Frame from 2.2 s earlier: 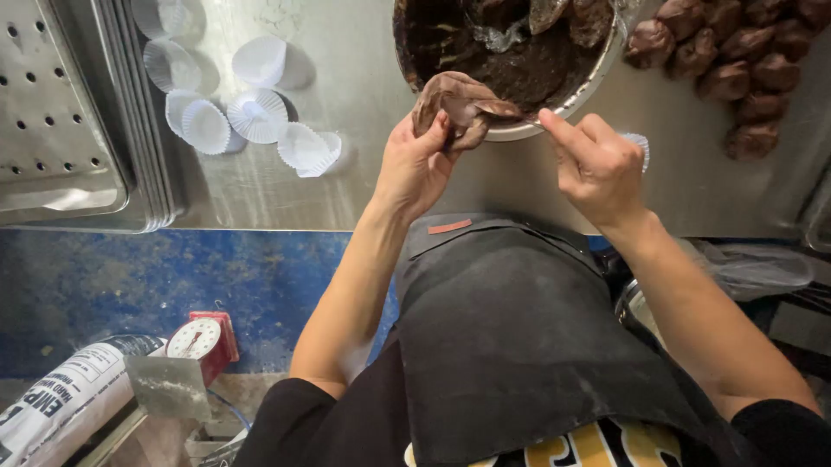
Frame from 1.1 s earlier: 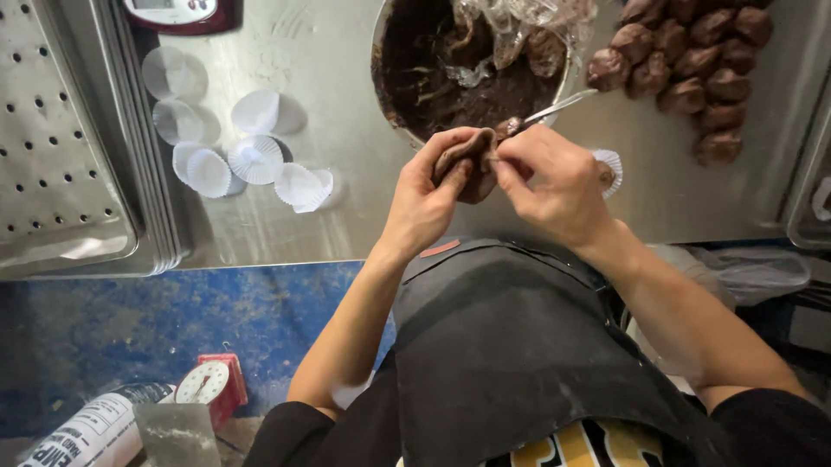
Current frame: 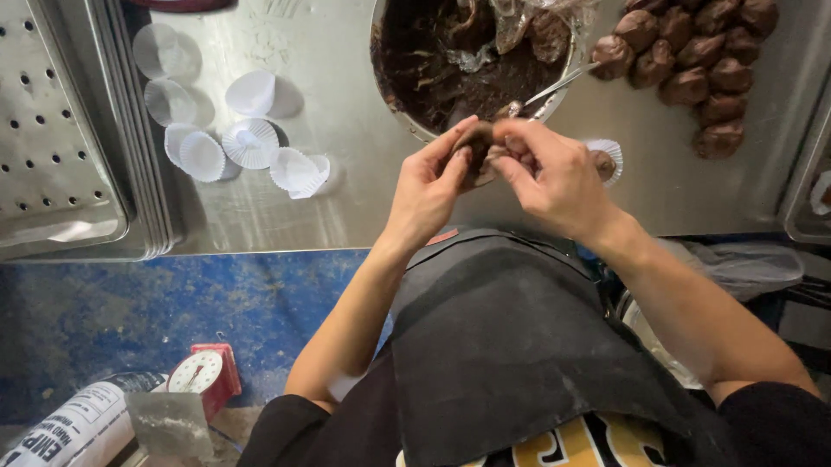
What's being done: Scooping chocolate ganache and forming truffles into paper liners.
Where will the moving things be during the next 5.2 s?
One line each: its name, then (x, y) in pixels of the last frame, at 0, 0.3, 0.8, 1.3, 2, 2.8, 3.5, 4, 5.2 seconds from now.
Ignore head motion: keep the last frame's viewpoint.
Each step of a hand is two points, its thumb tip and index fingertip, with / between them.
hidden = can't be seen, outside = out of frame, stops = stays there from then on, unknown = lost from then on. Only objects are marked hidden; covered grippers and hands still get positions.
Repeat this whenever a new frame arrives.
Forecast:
chocolate dough piece: (475, 150) (480, 151) (476, 150) (470, 154) (466, 163) (460, 160) (367, 175) (341, 187) (529, 176)
white paper liner: (295, 170) (295, 170) (295, 170) (295, 170) (295, 170) (295, 170) (295, 170) (322, 189) (531, 179)
left hand: (466, 151)/(477, 120) (473, 155)/(481, 120) (442, 136)/(479, 124) (428, 165)/(478, 122) (432, 127)/(492, 132) (412, 146)/(471, 124) (316, 206)/(320, 180) (284, 193)/(312, 167) (416, 162)/(457, 166)
right hand: (496, 159)/(497, 137) (492, 158)/(496, 144) (492, 163)/(492, 131) (501, 153)/(490, 143) (492, 165)/(491, 153) (474, 162)/(478, 153) (352, 193)/(333, 161) (322, 198)/(308, 179) (616, 141)/(629, 125)

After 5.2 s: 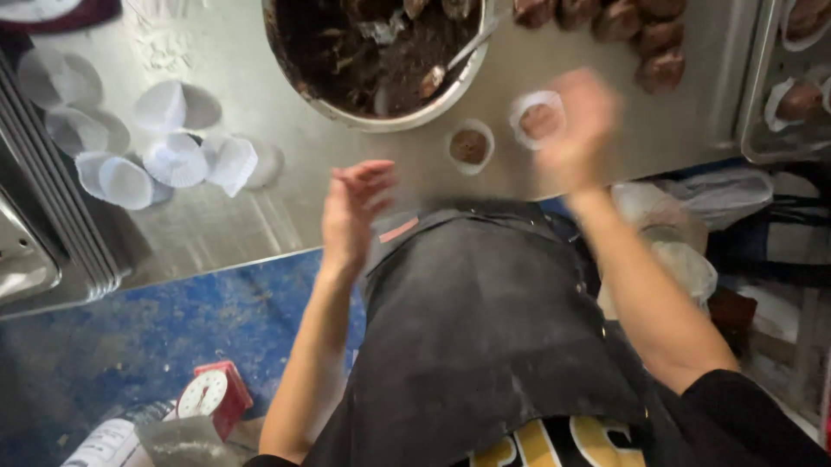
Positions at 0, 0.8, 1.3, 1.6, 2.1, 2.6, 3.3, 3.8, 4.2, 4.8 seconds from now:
chocolate dough piece: (660, 70) (436, 198) (377, 192) (375, 193) (376, 222) (356, 198) (400, 166) (397, 164) (382, 151) (320, 109)
metal spoon: (461, 56) (461, 56) (461, 56) (461, 56) (461, 56) (431, 106) (402, 120) (397, 121) (393, 132) (403, 119)
left hand: (332, 172)/(381, 166) (373, 110)/(432, 73) (261, 135)/(333, 41) (280, 110)/(373, 52) (376, 216)/(398, 200) (352, 198)/(358, 181) (390, 160)/(403, 144) (387, 155)/(403, 141) (337, 140)/(371, 123) (281, 121)/(308, 97)
right hand: (541, 109)/(551, 91) (434, 176)/(435, 171) (324, 131)/(454, 26) (388, 133)/(332, 22) (461, 54)/(454, 52) (452, 117)/(448, 100) (425, 123)/(417, 118) (430, 119)/(416, 120) (439, 141)/(418, 127) (456, 136)/(429, 110)

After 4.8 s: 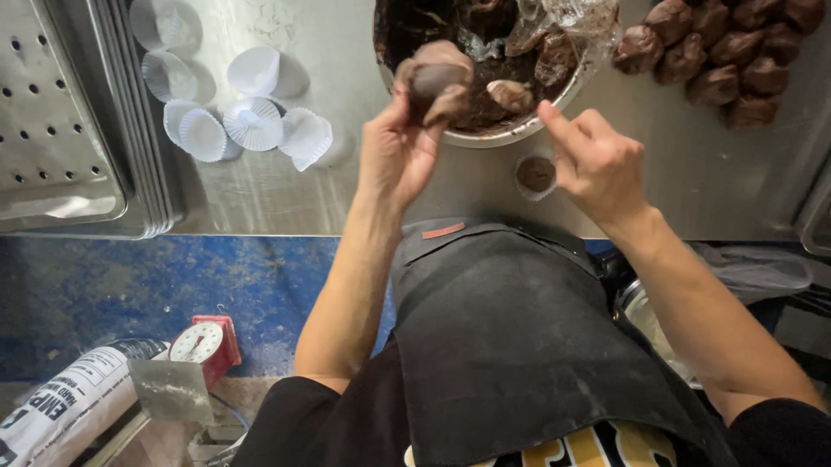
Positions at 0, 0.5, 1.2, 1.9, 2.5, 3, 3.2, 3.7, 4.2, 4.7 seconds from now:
chocolate dough piece: (435, 82) (447, 94) (483, 123) (483, 143) (486, 134) (496, 140) (485, 139) (469, 145) (480, 153) (467, 159)
left hand: (394, 84)/(423, 69) (440, 107)/(430, 67) (497, 140)/(493, 90) (494, 158)/(503, 124) (480, 132)/(485, 94) (479, 138)/(489, 103) (463, 108)/(497, 107) (430, 145)/(471, 108) (435, 144)/(501, 104) (425, 121)/(506, 128)
right hand: (556, 137)/(541, 106) (485, 128)/(485, 113) (513, 129)/(525, 93) (503, 155)/(505, 135) (497, 146)/(511, 112) (490, 156)/(496, 129) (492, 157)/(498, 137) (495, 152)/(491, 128) (499, 168)/(500, 139) (491, 172)/(484, 140)

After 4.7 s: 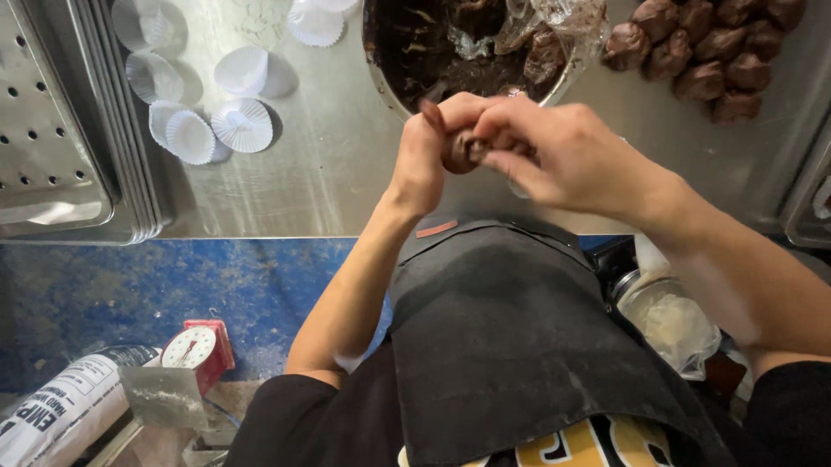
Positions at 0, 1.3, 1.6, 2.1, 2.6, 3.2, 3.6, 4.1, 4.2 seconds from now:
chocolate dough piece: (464, 149) (467, 138) (470, 137) (440, 153) (446, 67) (345, 87) (407, 134) (537, 157) (566, 166)
white paper liner: (317, 22) (317, 22) (317, 22) (317, 22) outside (314, 73) (377, 134) (527, 164) (558, 179)
white paper liner: hidden hidden hidden hidden (319, 4) (316, 116) (312, 113) (314, 126) (314, 126)
left hand: (421, 110)/(502, 119) (432, 84)/(476, 141) (441, 89)/(481, 127) (388, 114)/(449, 114) (349, 33)/(355, 3) (359, 135)/(341, 105) (332, 134)/(328, 110) (488, 127)/(511, 104) (573, 157)/(587, 116)
right hand: (488, 161)/(480, 129) (482, 139)/(483, 121) (484, 137)/(480, 121) (450, 147)/(448, 139) (419, 98)/(412, 38) (329, 104)/(318, 78) (400, 147)/(394, 113) (531, 170)/(561, 131) (569, 176)/(596, 138)

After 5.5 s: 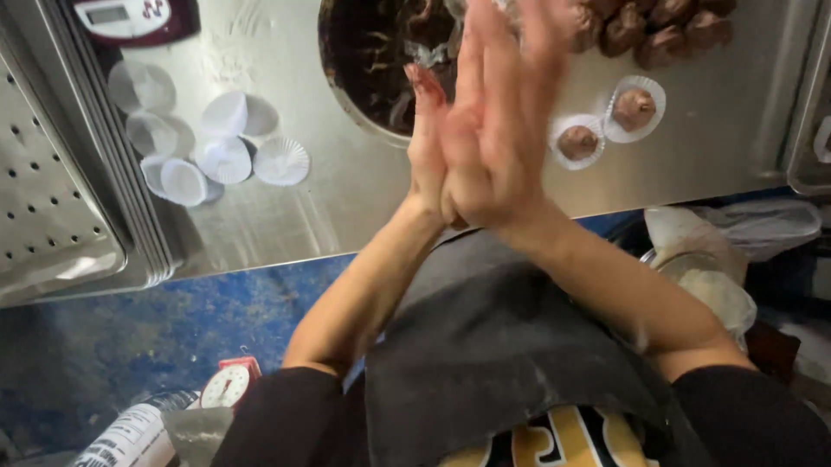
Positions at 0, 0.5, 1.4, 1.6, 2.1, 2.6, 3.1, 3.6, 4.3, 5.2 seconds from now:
chocolate dough piece: (454, 201) (443, 170) (446, 156) (413, 181) (455, 181) (455, 172) (449, 147) (399, 122) (440, 133) (453, 147)
metal spoon: (497, 107) (497, 107) (497, 107) (497, 107) (452, 106) (445, 139) (446, 146) (474, 111) hidden (448, 119)
left hand: (412, 87)/(493, 44) (377, 113)/(400, 44) (425, 165)/(441, 139) (394, 204)/(407, 162) (442, 187)/(450, 181) (441, 169)/(448, 172) (393, 141)/(428, 137) (335, 123)/(370, 105) (398, 151)/(409, 116) (432, 156)/(439, 125)
right hand: (446, 103)/(472, 34) (417, 123)/(427, 27) (526, 68)/(498, 21) (512, 81)/(522, 75) (465, 119)/(459, 109) (461, 134)/(451, 132) (471, 166)/(452, 153) (496, 133)/(479, 113) (446, 142)/(446, 112) (446, 162)/(445, 137)

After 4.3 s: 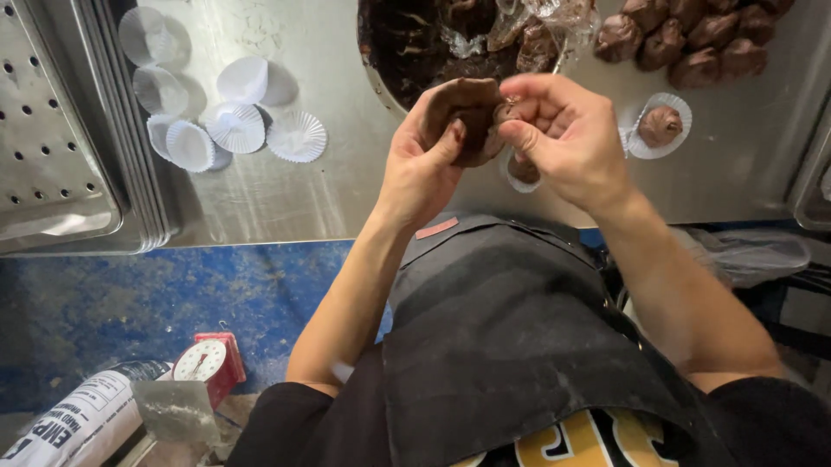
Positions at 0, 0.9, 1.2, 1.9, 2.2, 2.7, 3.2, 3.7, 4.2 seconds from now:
chocolate dough piece: (467, 119) (477, 137) (480, 142) (469, 130) (476, 141) (471, 132) (470, 137) (463, 141) (453, 140)
left hand: (457, 125)/(469, 90) (482, 136)/(495, 104) (483, 141)/(501, 121) (434, 117)/(468, 96) (449, 119)/(482, 103) (414, 114)/(462, 78) (422, 109)/(482, 103) (429, 97)/(498, 112) (406, 108)/(471, 115)
right hand: (506, 122)/(510, 90) (503, 142)/(510, 116) (503, 146)/(501, 129) (492, 141)/(494, 120) (495, 145)/(493, 129) (490, 138)/(493, 120) (493, 145)/(490, 123) (487, 149)/(488, 126) (477, 138)/(481, 127)

